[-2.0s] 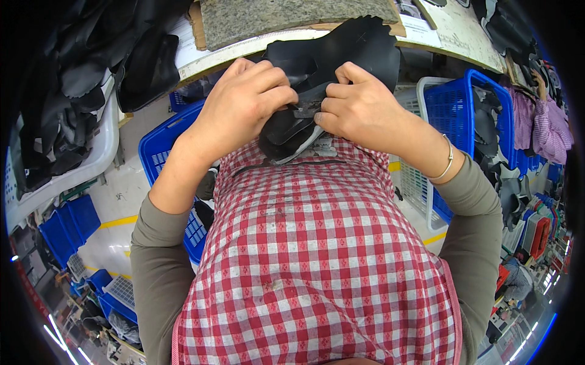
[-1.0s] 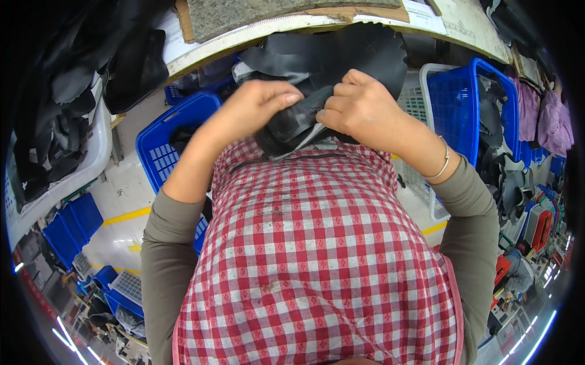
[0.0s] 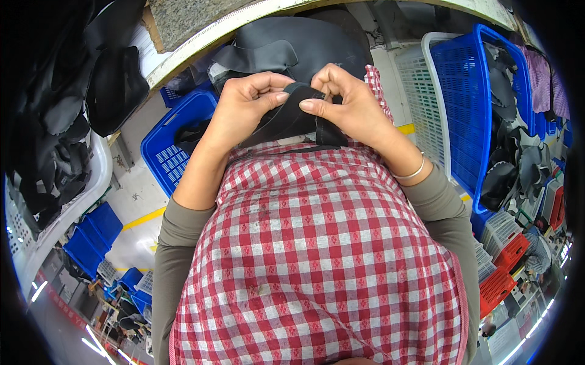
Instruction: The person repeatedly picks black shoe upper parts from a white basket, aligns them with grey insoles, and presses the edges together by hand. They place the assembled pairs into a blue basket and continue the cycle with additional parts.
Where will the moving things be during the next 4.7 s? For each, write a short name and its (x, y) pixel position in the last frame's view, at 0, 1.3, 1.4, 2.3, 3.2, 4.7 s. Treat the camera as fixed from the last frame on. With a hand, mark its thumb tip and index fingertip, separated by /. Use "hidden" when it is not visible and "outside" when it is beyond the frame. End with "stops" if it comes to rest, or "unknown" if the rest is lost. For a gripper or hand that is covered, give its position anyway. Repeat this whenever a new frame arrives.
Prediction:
black leather shoe upper: (294, 96) (281, 108) (260, 117) (298, 119) (260, 111) (260, 112)
left hand: (285, 96)/(293, 85) (263, 78)/(257, 76) (238, 76)/(234, 75) (283, 83)/(296, 73) (258, 82)/(261, 71) (235, 103)/(246, 92)
right hand: (301, 106)/(313, 91) (272, 92)/(275, 71) (255, 96)/(271, 79) (318, 96)/(315, 85) (252, 102)/(244, 78) (266, 106)/(272, 96)

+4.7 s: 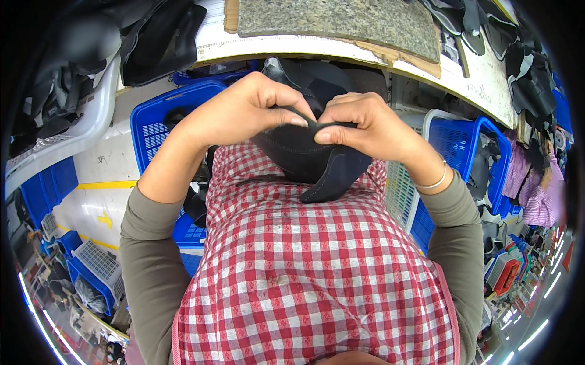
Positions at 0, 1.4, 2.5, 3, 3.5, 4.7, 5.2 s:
black leather shoe upper: (311, 141) (322, 149) (355, 174) (338, 150) (307, 172) (311, 113) (314, 116)
left hand: (293, 124)/(305, 118) (293, 120)/(284, 118) (348, 130)/(352, 102) (323, 130)/(319, 118) (185, 9)/(201, 53) (274, 51)/(270, 47) (321, 119)/(345, 101)
right hand: (319, 139)/(322, 131) (299, 131)/(312, 117) (340, 131)/(347, 128) (339, 149)/(336, 130) (412, 156)/(414, 135) (373, 142)/(373, 129) (362, 141)/(364, 117)

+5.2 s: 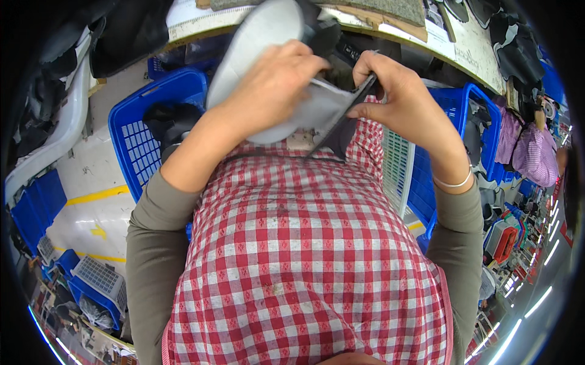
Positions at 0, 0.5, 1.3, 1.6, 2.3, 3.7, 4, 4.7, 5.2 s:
black leather shoe upper: (297, 82) (277, 108) (308, 48) (309, 79) (308, 93) (308, 96) (306, 65) (294, 89) (300, 99)
left hand: (305, 85)/(330, 63) (266, 153)/(278, 132) (324, 94)/(331, 74) (308, 54)/(314, 38) (317, 71)/(315, 74) (298, 95)/(294, 80) (291, 133)/(290, 80) (262, 87)/(272, 75) (291, 76)/(298, 75)
right hand: (353, 105)/(353, 78) (362, 151)/(359, 122) (341, 103)/(341, 83) (334, 100)/(333, 87) (315, 113)/(311, 112) (305, 136)/(308, 136) (297, 116)/(298, 110) (306, 92)/(303, 77) (318, 97)/(314, 85)

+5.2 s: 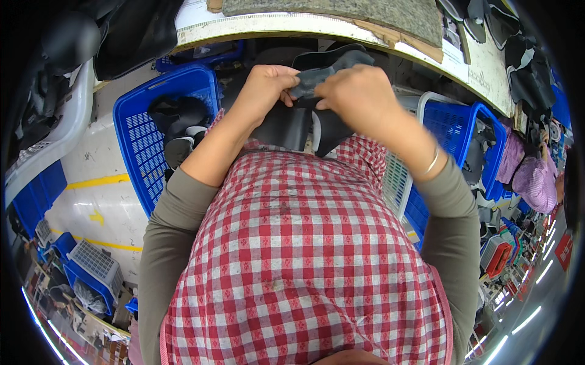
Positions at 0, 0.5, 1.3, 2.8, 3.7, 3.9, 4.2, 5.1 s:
black leather shoe upper: (306, 105) (306, 100) (309, 101) (305, 94) (305, 98) (309, 90) (201, 5) hidden
left hand: (299, 81)/(306, 81) (298, 84)/(308, 75) (305, 90)/(309, 81) (301, 100)/(312, 75) (330, 83)/(323, 77) (319, 110)/(303, 97) (163, 42)/(148, 29) unknown
right hand: (323, 105)/(321, 92) (323, 88)/(331, 75) (318, 88)/(329, 72) (332, 89)/(344, 77) (332, 93)/(343, 88) (336, 99)/(344, 92) (413, 72)/(434, 49) outside

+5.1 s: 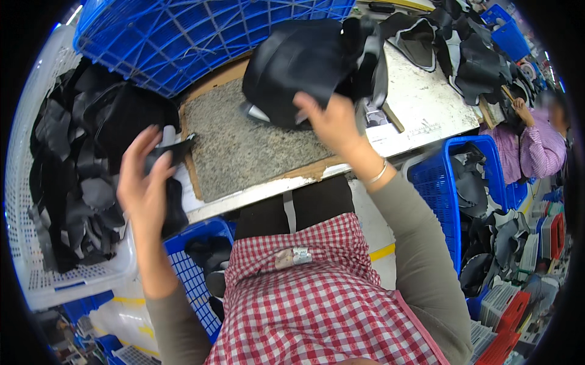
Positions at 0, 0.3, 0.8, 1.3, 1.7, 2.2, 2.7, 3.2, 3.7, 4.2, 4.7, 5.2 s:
black leather shoe upper: (297, 73) (270, 112) (261, 121) (217, 121) (231, 154) (236, 186) (242, 211) (272, 188) (258, 193) (251, 200) (262, 222) (265, 222)
black leather shoe upper: (367, 64) (340, 103) (332, 145) (334, 109) (341, 61) (385, 94) stops
left hand: (161, 156)/(147, 131) (247, 115)/(245, 108) (241, 111)/(235, 104) (174, 117)/(175, 106) (198, 172)/(202, 162) (239, 212)/(238, 197) (219, 223)/(213, 218) (239, 209)/(236, 200) (230, 204)/(225, 197) (223, 220)/(223, 215) (244, 245)/(255, 231) (253, 253)/(255, 237)
right hand: (298, 103)/(302, 94) (302, 161)/(296, 153) (310, 142)/(310, 87) (375, 111)/(378, 82) (340, 86)/(326, 54) (273, 189)/(260, 184) (348, 99)/(339, 104) (304, 192)/(292, 191) (275, 168)/(269, 151) (295, 187)/(284, 184) (294, 228)/(286, 225) (303, 231)/(285, 223)

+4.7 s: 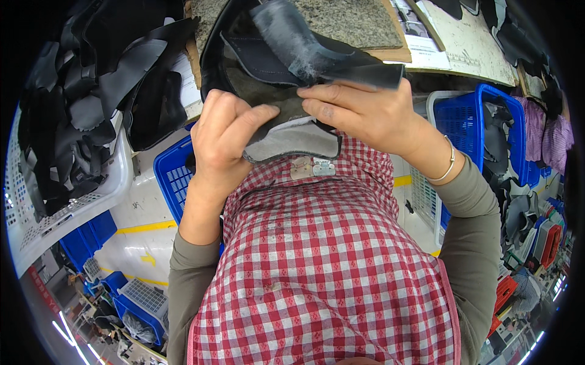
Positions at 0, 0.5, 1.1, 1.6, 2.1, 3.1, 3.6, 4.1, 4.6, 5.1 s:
black leather shoe upper: (288, 82) (290, 80) (298, 1) (311, 15) (291, 33) (308, 132) (313, 132) (316, 143) (312, 150) (312, 147)
left hand: (253, 134)/(271, 110) (266, 142)/(271, 116) (356, 121)/(379, 79) (330, 27)/(365, 6) (282, 57)/(292, 56) (245, 132)/(268, 145) (274, 146)/(277, 113) (305, 156)/(314, 146) (302, 154)/(316, 138) (300, 151)/(312, 139)
right hand: (323, 112)/(314, 104) (335, 118)/(313, 101) outside (364, 22)/(345, 19) (336, 27)/(329, 27) (336, 164)/(338, 162) (337, 163)/(338, 162) (319, 166)/(329, 154) (320, 155)/(334, 148) (320, 152)/(333, 148)

